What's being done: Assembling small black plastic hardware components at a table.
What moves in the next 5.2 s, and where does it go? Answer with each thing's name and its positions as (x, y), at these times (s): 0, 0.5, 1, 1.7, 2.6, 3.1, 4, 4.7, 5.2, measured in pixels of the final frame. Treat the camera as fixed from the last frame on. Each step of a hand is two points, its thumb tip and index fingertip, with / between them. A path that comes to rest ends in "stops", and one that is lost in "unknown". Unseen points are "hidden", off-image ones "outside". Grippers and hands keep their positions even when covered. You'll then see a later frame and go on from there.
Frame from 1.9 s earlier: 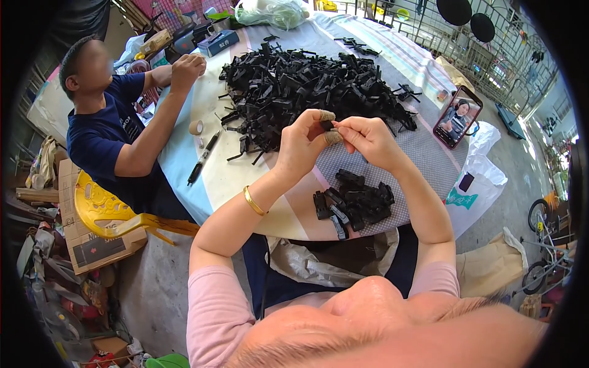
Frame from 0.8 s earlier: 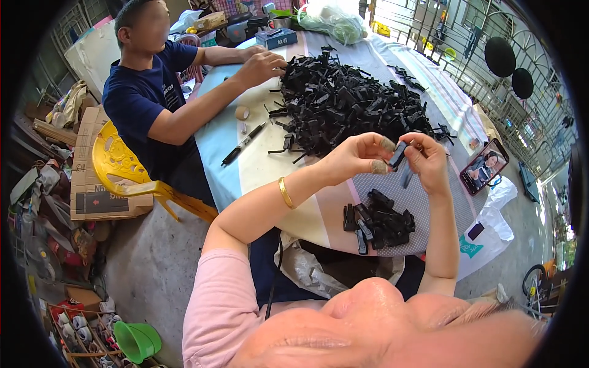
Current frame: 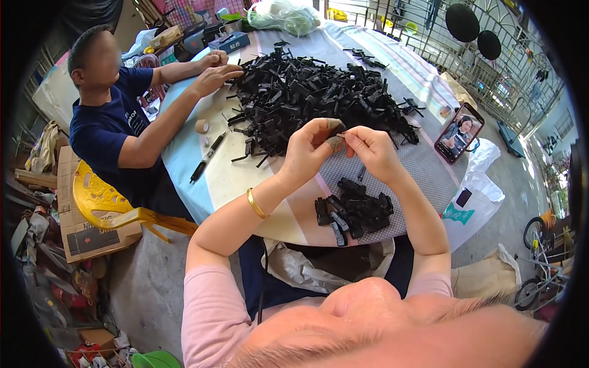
slim gray metal trimming blade: (362, 172) (363, 174) hidden hidden hidden hidden (365, 166) (368, 171) (402, 138)
small black plastic part: (337, 131) (326, 142) (357, 185) (359, 180) (359, 180) (359, 180) (359, 180) (359, 180) hidden
small black plastic part: hidden hidden (380, 133) (341, 134) (331, 135) (347, 142) (338, 133) (340, 139) (356, 186)
left hand: (338, 141)/(337, 126) (336, 144)/(333, 133) (359, 193)/(368, 175) (339, 163)/(337, 118) (335, 142)/(333, 130) (344, 157)/(342, 119) (338, 143)/(334, 134) (343, 149)/(341, 133) (362, 197)/(369, 180)
right hand: (348, 137)/(342, 141) (344, 141)/(343, 150) (389, 137)/(383, 129) (341, 145)/(340, 141) (342, 140)/(334, 141) (337, 149)/(344, 137) (352, 134)/(347, 139) (349, 139)/(348, 145) (399, 124)/(404, 120)

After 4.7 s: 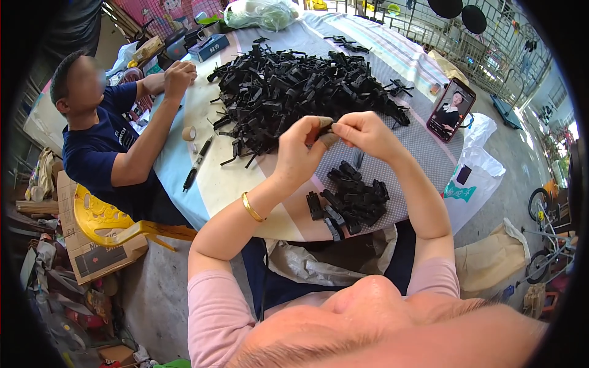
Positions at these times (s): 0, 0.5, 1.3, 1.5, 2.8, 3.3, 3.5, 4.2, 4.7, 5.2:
slim gray metal trimming blade: (359, 159) (392, 121) (356, 154) (355, 157) (358, 153) (357, 154) (351, 164) (373, 145) (390, 138) (403, 133)
small black plastic part: (326, 130) (348, 175) (360, 177) (360, 177) hidden hidden hidden hidden hidden hidden
small black plastic part: hidden (389, 100) (316, 124) (318, 127) (341, 136) (322, 124) (321, 124) (333, 134) (350, 170) hidden
small black plastic part: hidden hidden hidden hidden hidden hidden hidden hidden (391, 106) (387, 124)
left hand: (330, 140)/(326, 123) (356, 186)/(361, 168) (326, 136)/(321, 115) (327, 138)/(323, 119) (333, 152)/(334, 132) (327, 135)/(321, 122) (326, 136)/(323, 119) (337, 144)/(334, 127) (353, 178)/(356, 163) (351, 171)/(354, 162)
right hand: (335, 128)/(335, 134) (388, 106)/(393, 102) (334, 121)/(327, 124) (329, 130)/(324, 133) (343, 132)/(341, 126) (339, 124)/(335, 129) (333, 126)/(331, 132) (346, 116)/(351, 113) (398, 113)/(397, 110) (382, 112)/(388, 110)

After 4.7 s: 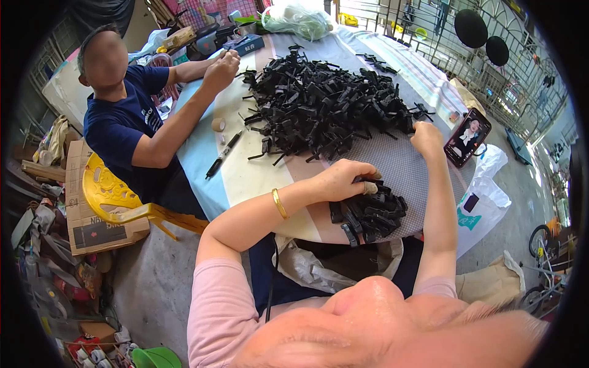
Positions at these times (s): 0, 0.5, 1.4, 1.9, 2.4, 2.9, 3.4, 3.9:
slim gray metal trimming blade: (408, 157) (420, 154) (376, 169) (378, 163) (376, 174) stops
small black plastic part: (411, 128) (406, 144) (356, 131) (343, 121) (349, 136) (353, 127) (357, 141) (346, 135)
left hand: (372, 189)/(376, 176) (372, 182)/(374, 174) (355, 154)/(358, 108) (347, 134)/(335, 106) (351, 146)/(352, 132) (352, 136)/(351, 118) (359, 152)/(363, 130) (353, 144)/(352, 127)
right hand: (417, 135)/(416, 132) (404, 132)/(409, 131) (361, 148)/(364, 147) (375, 128)/(370, 127) (361, 141)/(356, 145) (361, 141)/(362, 135) (359, 142)/(362, 138) (358, 137)/(350, 140)

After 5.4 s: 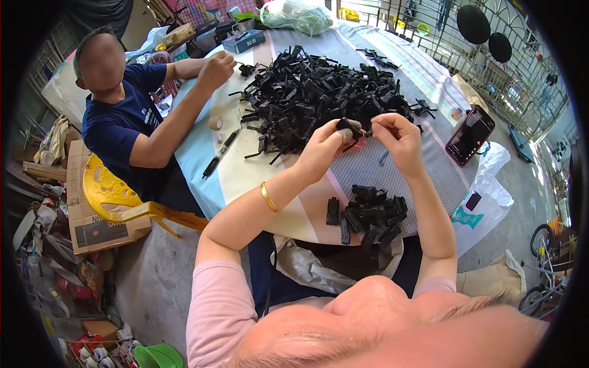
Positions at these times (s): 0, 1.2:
slim gray metal trimming blade: (384, 157) (374, 172)
right hand: (374, 127)/(372, 123) (361, 136)/(357, 143)

